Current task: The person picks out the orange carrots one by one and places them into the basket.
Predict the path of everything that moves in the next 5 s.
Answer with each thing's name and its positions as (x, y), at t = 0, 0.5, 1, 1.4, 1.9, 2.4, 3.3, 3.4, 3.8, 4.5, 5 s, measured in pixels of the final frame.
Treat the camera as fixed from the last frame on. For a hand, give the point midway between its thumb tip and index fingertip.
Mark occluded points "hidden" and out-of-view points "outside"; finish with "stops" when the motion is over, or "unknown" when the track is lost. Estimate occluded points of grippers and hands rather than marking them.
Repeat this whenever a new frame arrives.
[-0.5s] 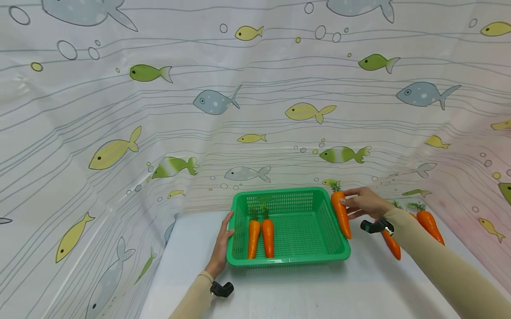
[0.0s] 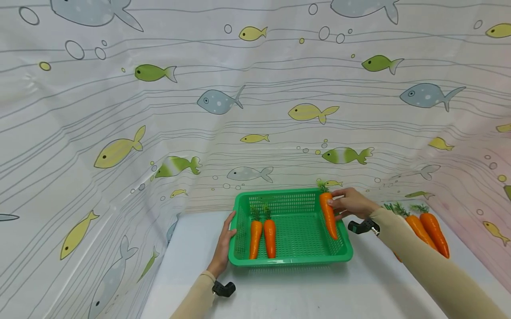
orange carrot: (329, 214) (316, 216) (305, 219) (299, 224) (294, 230) (288, 233) (279, 234) stops
right hand: (324, 200) (312, 202) (302, 206) (295, 210) (289, 217) (284, 219) (276, 221) (275, 222) (275, 224) stops

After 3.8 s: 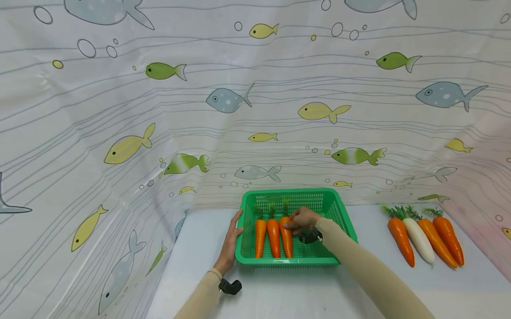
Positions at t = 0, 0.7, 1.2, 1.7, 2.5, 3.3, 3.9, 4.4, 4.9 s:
right hand: (282, 224) (282, 225) (283, 226) (290, 224) (317, 207) (383, 207) (405, 218) (399, 222) (393, 228)

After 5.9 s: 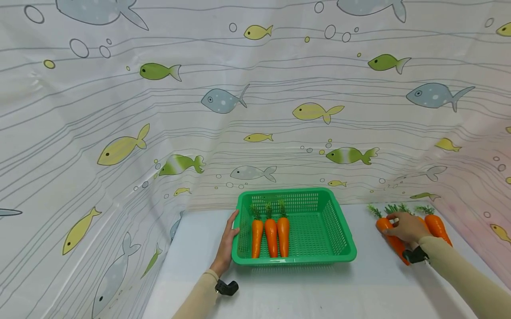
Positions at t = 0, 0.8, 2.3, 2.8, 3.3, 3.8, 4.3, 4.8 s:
orange carrot: (392, 238) (386, 235) (371, 227) (363, 221) (352, 217) (342, 213) (332, 215) (320, 218)
right hand: (384, 227) (384, 223) (371, 213) (362, 207) (352, 203) (342, 199) (331, 200) (319, 204)

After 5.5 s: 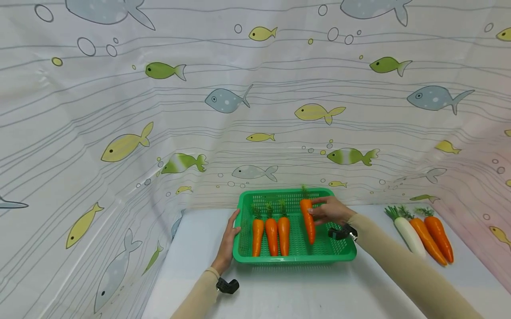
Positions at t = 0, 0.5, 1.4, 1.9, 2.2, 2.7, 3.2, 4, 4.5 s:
orange carrot: (308, 220) (305, 222) (301, 232) (297, 233) stops
right hand: (305, 208) (302, 210) (298, 222) (292, 224) (292, 224) (291, 224) (291, 225) (291, 225) (302, 212)

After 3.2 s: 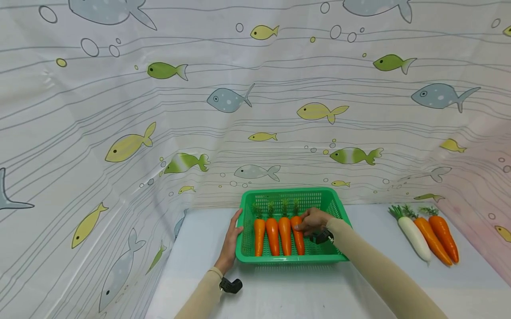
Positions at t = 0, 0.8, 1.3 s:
right hand: (294, 225) (294, 225) (305, 211)

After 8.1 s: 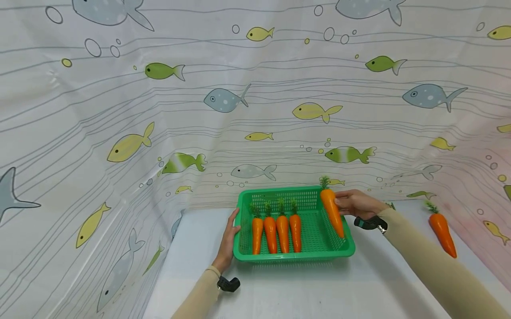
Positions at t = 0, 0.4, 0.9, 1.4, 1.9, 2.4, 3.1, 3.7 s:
light orange carrot: (332, 211) (319, 215) (309, 219) (307, 227) (309, 231) stops
right hand: (328, 200) (314, 204) (305, 209) (304, 217) (305, 223) stops

